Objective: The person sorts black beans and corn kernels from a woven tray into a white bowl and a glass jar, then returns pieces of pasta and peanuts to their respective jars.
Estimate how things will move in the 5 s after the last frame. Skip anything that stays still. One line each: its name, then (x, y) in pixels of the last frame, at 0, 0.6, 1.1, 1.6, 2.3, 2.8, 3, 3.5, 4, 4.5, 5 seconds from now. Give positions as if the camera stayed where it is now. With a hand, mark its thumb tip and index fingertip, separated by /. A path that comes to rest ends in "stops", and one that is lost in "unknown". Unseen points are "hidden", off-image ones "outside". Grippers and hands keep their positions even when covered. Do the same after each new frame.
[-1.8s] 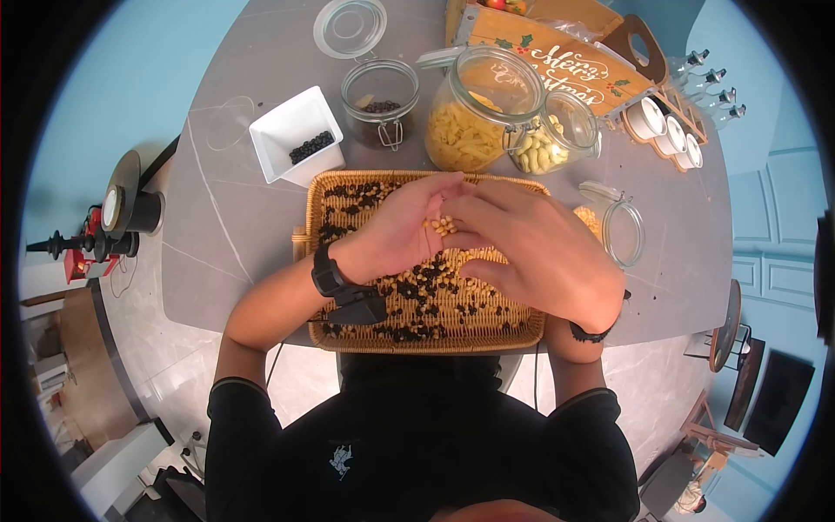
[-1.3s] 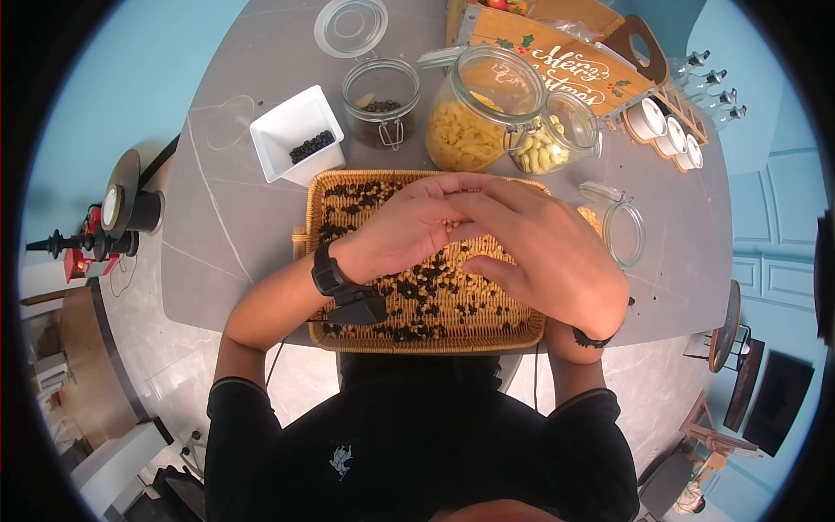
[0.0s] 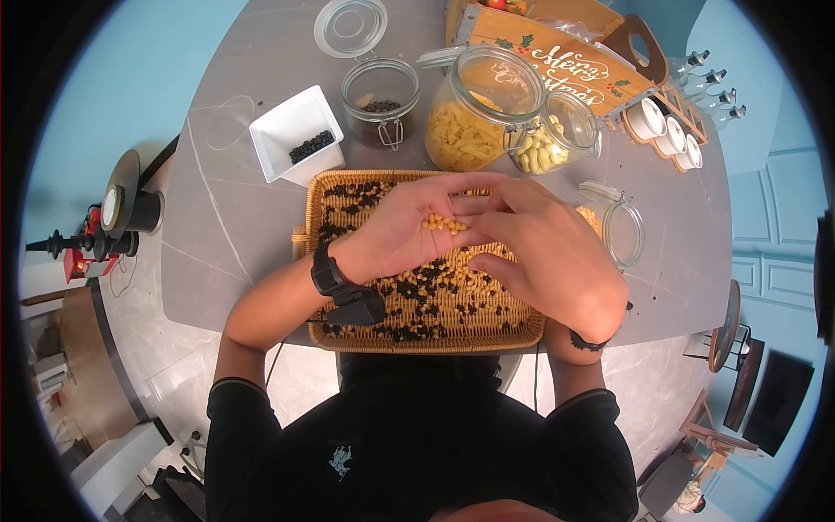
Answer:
handful of corn kernels: (445, 224) (440, 224) (441, 227) (437, 227) (431, 232) (491, 217) (519, 210) (594, 195) hidden hidden hidden
left hand: (454, 207)/(503, 185) (455, 177)/(502, 184) (451, 175)/(493, 187) (451, 173)/(494, 181) (434, 153)/(475, 184) (421, 143)/(484, 184) (428, 150)/(483, 184) (460, 172)/(496, 205) (457, 171)/(449, 207) (445, 162)/(442, 196) (407, 137)/(412, 169)
right hand: (488, 259)/(482, 228) (478, 252)/(473, 229) (475, 232)/(463, 210) (471, 235)/(459, 214) (448, 249)/(434, 212) (430, 237)/(423, 227) (432, 237)/(426, 227) (603, 202)/(602, 185) (675, 231)/(679, 217) (670, 228)/(682, 192) (471, 240)/(441, 217)

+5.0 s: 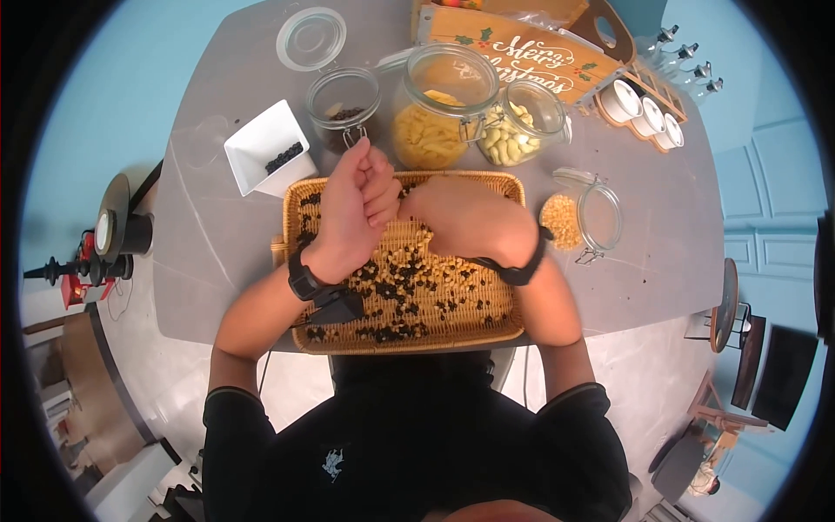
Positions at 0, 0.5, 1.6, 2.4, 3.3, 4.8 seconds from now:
left hand: (367, 140)/(373, 171) (370, 143)/(378, 174) (399, 160)/(448, 172) (402, 157)/(446, 178) (396, 153)/(448, 168) (427, 190)/(424, 224)
right hand: (442, 236)/(411, 216) (449, 301)/(422, 268) (430, 215)/(409, 193) (441, 208)/(427, 191) (440, 202)/(426, 183) (449, 215)/(461, 195)

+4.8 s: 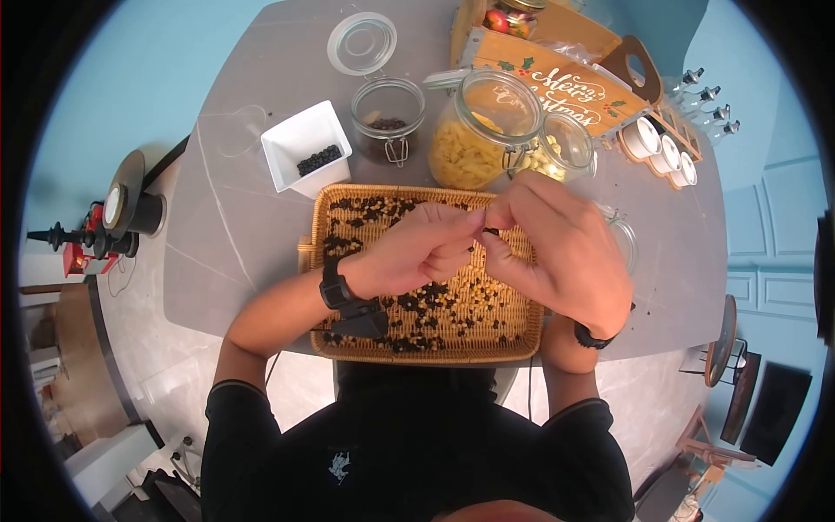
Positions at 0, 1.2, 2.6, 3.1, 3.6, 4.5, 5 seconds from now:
black bean: (492, 231) (470, 261) hidden hidden hidden hidden hidden
left hand: (471, 212)/(464, 243) (456, 267)/(459, 261) (435, 159)/(503, 203) (471, 191)/(507, 226) (548, 168)/(532, 222) (684, 214)/(671, 227) (688, 177)/(706, 212)
right hand: (496, 239)/(510, 222) (479, 274)/(474, 249) (482, 251)/(478, 223) (525, 237)/(531, 207) (734, 474)/(736, 453) (707, 496)/(704, 489) (722, 483)/(715, 458)

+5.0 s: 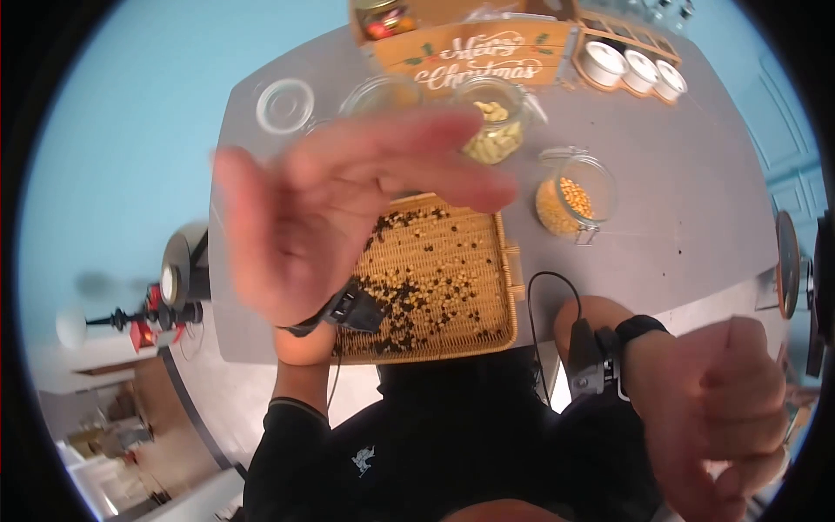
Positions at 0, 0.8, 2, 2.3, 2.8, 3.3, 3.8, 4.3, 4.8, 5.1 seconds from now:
left hand: (210, 152)/(437, 81) (92, 261)/(99, 261) (365, 173)/(421, 167) (355, 174)/(414, 183) (358, 175)/(433, 171) (340, 173)/(412, 149) (338, 175)/(402, 141) (321, 175)/(390, 138) (314, 173)/(397, 137) (310, 175)/(395, 136)
right hand: (727, 516)/(713, 473) (402, 314)/(351, 281) (403, 219)/(384, 203) (401, 239)/(359, 215) (399, 248)/(367, 215) (388, 245)/(362, 207) (386, 244)/(359, 208) (384, 245)/(378, 217) (393, 249)/(375, 221) (393, 245)/(371, 210)

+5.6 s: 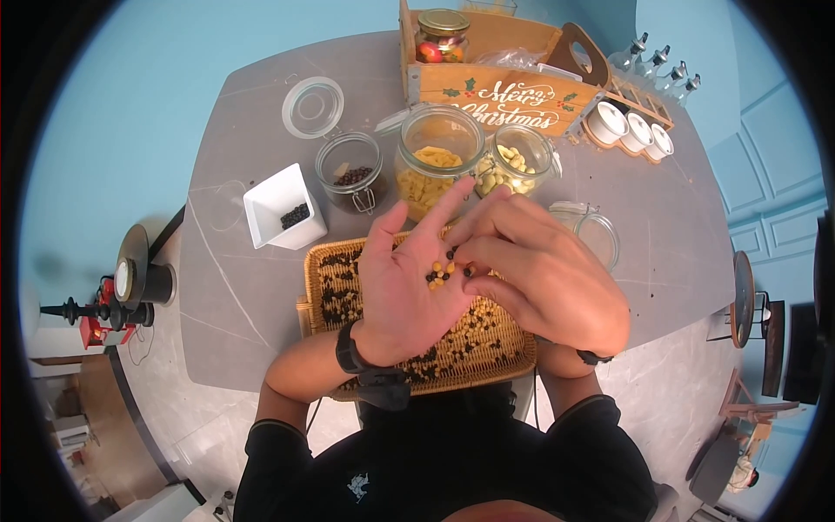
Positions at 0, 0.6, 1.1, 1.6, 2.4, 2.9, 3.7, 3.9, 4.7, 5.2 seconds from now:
handful of black beans and corn kernels: (441, 271) (443, 276) (439, 272) (438, 271) (429, 268) (429, 277) (427, 283) (431, 288) (434, 280) (431, 277)
left hand: (397, 205)/(481, 186) (417, 207)/(486, 179) (402, 205)/(479, 174) (466, 255)/(477, 178) (371, 197)/(475, 173) (386, 199)/(485, 185) (414, 204)/(492, 195) (423, 207)/(501, 204) (414, 198)/(496, 198) (408, 191)/(494, 189)
right hand: (480, 286)/(473, 261) (485, 281)/(485, 262) (487, 264)/(480, 244) (476, 266)/(472, 245) (473, 281)/(453, 255) (459, 283)/(444, 263) (453, 289)/(438, 269) (456, 292)/(443, 273) (639, 228)/(640, 213) (589, 235)/(594, 207)

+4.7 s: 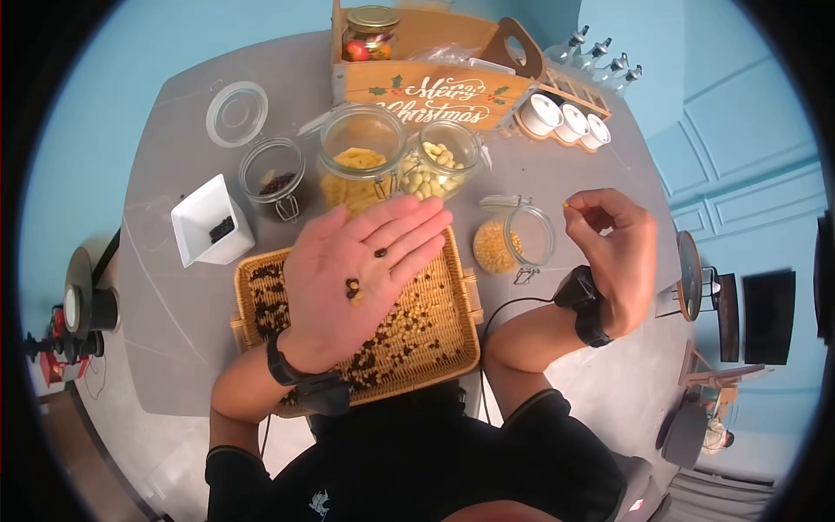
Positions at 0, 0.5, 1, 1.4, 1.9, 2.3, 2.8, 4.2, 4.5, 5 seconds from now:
handful of black beans and corn kernels: (355, 287) (353, 285) (347, 294) (348, 290) (350, 300) (349, 286) hidden (352, 275) (318, 270) (226, 240)
left hand: (329, 204)/(416, 197) (322, 197)/(414, 187) (298, 198)/(407, 182) (293, 198)/(407, 183) (302, 198)/(416, 190) (305, 200)/(415, 191) (306, 199)/(411, 192) (351, 217)/(392, 185) (325, 210)/(336, 158) (207, 204)/(226, 123)
right hand: (573, 216)/(574, 201) (517, 227)/(521, 199) (387, 302)/(364, 284) (386, 305)/(361, 276) (383, 312)/(364, 290) (373, 324)/(366, 303) (370, 320)/(361, 303) (564, 230)/(583, 206) (520, 259)/(539, 216) (499, 278)/(513, 224)

